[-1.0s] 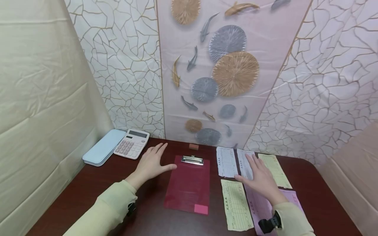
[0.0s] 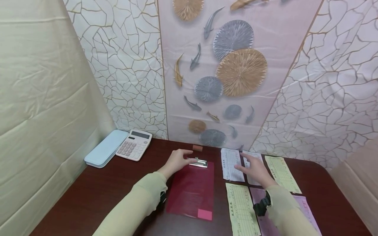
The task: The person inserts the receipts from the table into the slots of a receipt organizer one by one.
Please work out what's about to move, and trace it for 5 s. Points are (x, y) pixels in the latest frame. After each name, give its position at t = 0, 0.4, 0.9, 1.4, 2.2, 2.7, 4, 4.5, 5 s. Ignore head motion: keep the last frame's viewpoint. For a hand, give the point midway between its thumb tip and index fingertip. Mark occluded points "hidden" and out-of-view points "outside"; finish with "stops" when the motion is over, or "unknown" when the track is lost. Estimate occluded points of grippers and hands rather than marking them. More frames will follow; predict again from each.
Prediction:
white paper receipt: (232, 165) (232, 165) (232, 165) (227, 165) (228, 165) (228, 165) (237, 154) (227, 165) (217, 180)
left hand: (199, 156) (203, 158) (204, 162) stops
right hand: (241, 159) (239, 157) (235, 153) (233, 154) (237, 155) (239, 155) (252, 155) (244, 171) (233, 182)

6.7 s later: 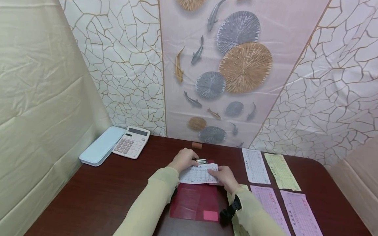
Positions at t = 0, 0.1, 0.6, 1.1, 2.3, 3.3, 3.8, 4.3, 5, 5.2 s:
right hand: (212, 171) (212, 170) (213, 170) (212, 167) (213, 168) (222, 169) (217, 168) (208, 173) stops

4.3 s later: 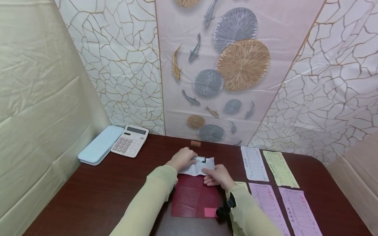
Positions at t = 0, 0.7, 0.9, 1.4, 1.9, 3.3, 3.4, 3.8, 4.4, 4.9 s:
left hand: (201, 161) (200, 160) (200, 160) (199, 159) (201, 158) (200, 158) (201, 158) (199, 160) (195, 154) (189, 160)

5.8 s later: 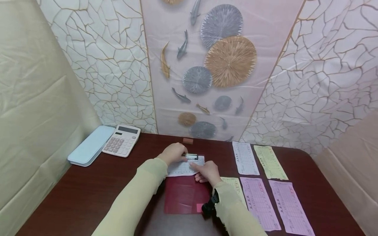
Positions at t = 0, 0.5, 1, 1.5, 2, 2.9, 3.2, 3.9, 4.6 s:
right hand: (197, 168) (200, 170) (199, 171) (198, 170) (197, 170) (204, 169) (203, 161) (194, 165) (193, 168)

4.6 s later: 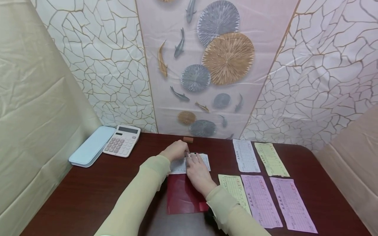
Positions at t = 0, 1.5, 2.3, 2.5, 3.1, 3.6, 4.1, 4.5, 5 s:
right hand: (193, 167) (191, 169) (188, 168) (189, 170) (184, 167) (182, 165) (176, 168) (178, 169) (182, 172)

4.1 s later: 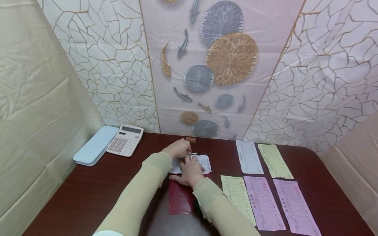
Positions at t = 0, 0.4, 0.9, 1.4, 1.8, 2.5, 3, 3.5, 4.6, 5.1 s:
white paper receipt: (249, 157) (249, 157) (249, 157) (249, 157) (249, 157) (249, 157) (241, 157) (240, 156) (239, 157) (239, 152)
translucent red clipboard: (184, 187) (186, 187) (189, 188) (192, 183) stops
right hand: (179, 168) (180, 169) (184, 172) (198, 161) (232, 155) (249, 147) (249, 148) (249, 145) (254, 152) (255, 152)

